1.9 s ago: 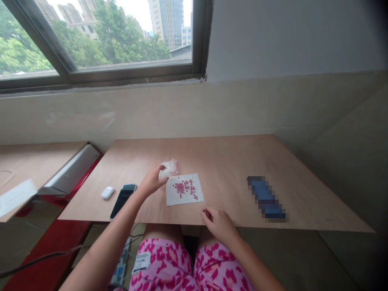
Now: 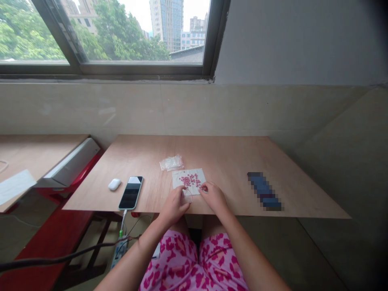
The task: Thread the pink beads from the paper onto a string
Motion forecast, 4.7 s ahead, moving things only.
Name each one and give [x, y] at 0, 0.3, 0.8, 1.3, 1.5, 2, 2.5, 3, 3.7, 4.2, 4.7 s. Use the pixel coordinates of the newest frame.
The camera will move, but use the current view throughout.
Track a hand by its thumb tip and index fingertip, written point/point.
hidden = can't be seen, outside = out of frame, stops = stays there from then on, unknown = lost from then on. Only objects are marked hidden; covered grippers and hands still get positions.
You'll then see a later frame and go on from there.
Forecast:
small clear plastic bag: [186, 195] [181, 190] [179, 192] [179, 191] [178, 191] [180, 195] [178, 197] [177, 195] [174, 192] [171, 186] [174, 189]
left hand: [186, 203]/[187, 189] [185, 191]/[186, 186] [185, 196]/[185, 190] [186, 194]/[186, 190] [186, 195]/[184, 192] [188, 196]/[186, 192] [182, 188]/[183, 186] [189, 196]/[187, 191] [182, 186]/[183, 185] [179, 188]/[176, 185] [182, 191]/[179, 186]
right hand: [201, 190]/[201, 190] [204, 190]/[202, 190] [198, 184]/[196, 184] [206, 187]/[204, 186] [205, 190]/[203, 190] [189, 186]/[188, 187] [200, 189]/[199, 188] [188, 182]/[186, 183] [195, 191]/[194, 194] [188, 187]/[188, 189] [188, 180]/[187, 183]

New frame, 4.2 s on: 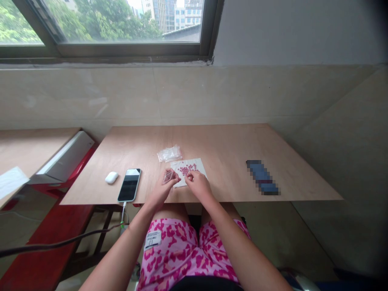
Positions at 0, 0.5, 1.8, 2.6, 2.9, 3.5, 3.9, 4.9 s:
small clear plastic bag: [170, 177] [173, 180] [175, 190] [180, 191] [179, 192] [174, 187] [175, 188] [178, 189]
left hand: [179, 179]/[175, 176] [181, 182]/[178, 177] [183, 181]/[185, 178] [184, 188]/[187, 183] [183, 186]/[185, 183] [179, 180]/[178, 179] [180, 182]/[180, 180] [178, 182]/[182, 179]
right hand: [187, 177]/[187, 179] [187, 171]/[186, 173] [183, 181]/[176, 181] [188, 185]/[185, 187] [188, 180]/[184, 180] [196, 176]/[199, 178] [196, 175]/[195, 177] [196, 176]/[194, 177]

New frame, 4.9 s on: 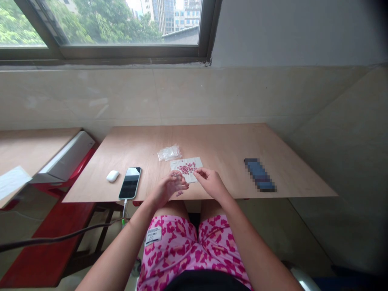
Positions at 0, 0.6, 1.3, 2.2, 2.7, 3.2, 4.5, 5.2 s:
small clear plastic bag: [177, 186] [180, 187] [181, 189] [196, 199] [202, 202] [201, 204] [203, 200] [201, 196]
left hand: [178, 179]/[181, 176] [178, 174]/[185, 175] [180, 175]/[188, 175] [203, 192]/[210, 197] [210, 201]/[210, 206] [204, 202]/[204, 205] [201, 198]/[201, 200] [198, 190]/[196, 192]
right hand: [195, 173]/[193, 175] [188, 190]/[182, 193] [187, 191]/[181, 196] [209, 194]/[205, 192] [209, 196]/[209, 201] [208, 200]/[209, 205] [211, 197]/[211, 202] [212, 193]/[212, 197]

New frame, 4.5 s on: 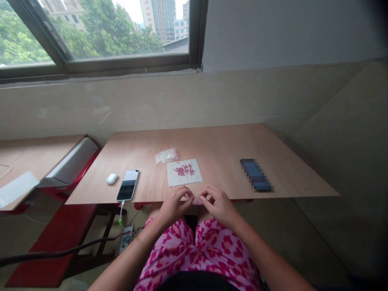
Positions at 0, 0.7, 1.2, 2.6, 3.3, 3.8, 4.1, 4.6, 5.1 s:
small clear plastic bag: [196, 200] [194, 196] [196, 201] [190, 202] [215, 149] stops
small clear plastic bag: hidden hidden hidden hidden hidden hidden [167, 154] [180, 167] [193, 189]
left hand: [192, 197]/[192, 200] [189, 190]/[188, 192] [196, 197]/[194, 200] [184, 182]/[183, 182] [174, 176]/[175, 178] [169, 158]/[166, 147] [169, 158]/[168, 149] [184, 168]/[185, 157] [194, 201]/[196, 182]
right hand: [202, 197]/[202, 201] [203, 193]/[204, 196] [199, 196]/[201, 202] [194, 199]/[192, 197] [220, 176]/[218, 171] [213, 184]/[209, 181] [212, 184]/[207, 181] [208, 183]/[204, 182] [195, 195]/[195, 199]

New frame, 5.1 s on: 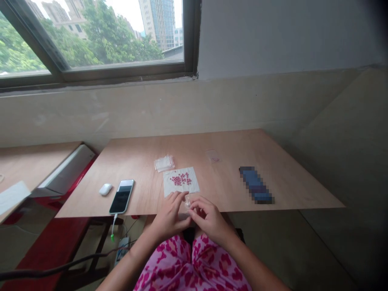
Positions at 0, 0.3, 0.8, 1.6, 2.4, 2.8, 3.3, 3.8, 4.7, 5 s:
small clear plastic bag: [188, 203] [184, 211] [183, 212] [174, 198] [170, 196] [172, 198] [168, 195] stops
left hand: [189, 216]/[191, 195] [189, 218]/[190, 208] [186, 219]/[189, 203] [173, 202]/[179, 190] [177, 198]/[180, 195] [178, 202]/[181, 198] [177, 195]/[179, 192] [173, 191]/[175, 188] stops
right hand: [190, 211]/[190, 214] [186, 218]/[182, 215] [185, 220]/[178, 207] [192, 184]/[189, 184] [175, 187]/[173, 188] [168, 200]/[168, 203] [175, 186]/[172, 188] [191, 181]/[189, 181] [189, 184]/[189, 185] [188, 184]/[188, 186]

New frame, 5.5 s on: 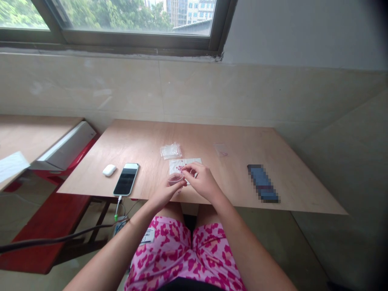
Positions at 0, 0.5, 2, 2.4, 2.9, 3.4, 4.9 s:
right hand: [185, 172]/[182, 172] [199, 175]/[197, 176] [200, 172]/[198, 170] [199, 171]/[197, 172] [196, 168]/[195, 169] [192, 166]/[189, 168] [196, 169]/[195, 172]

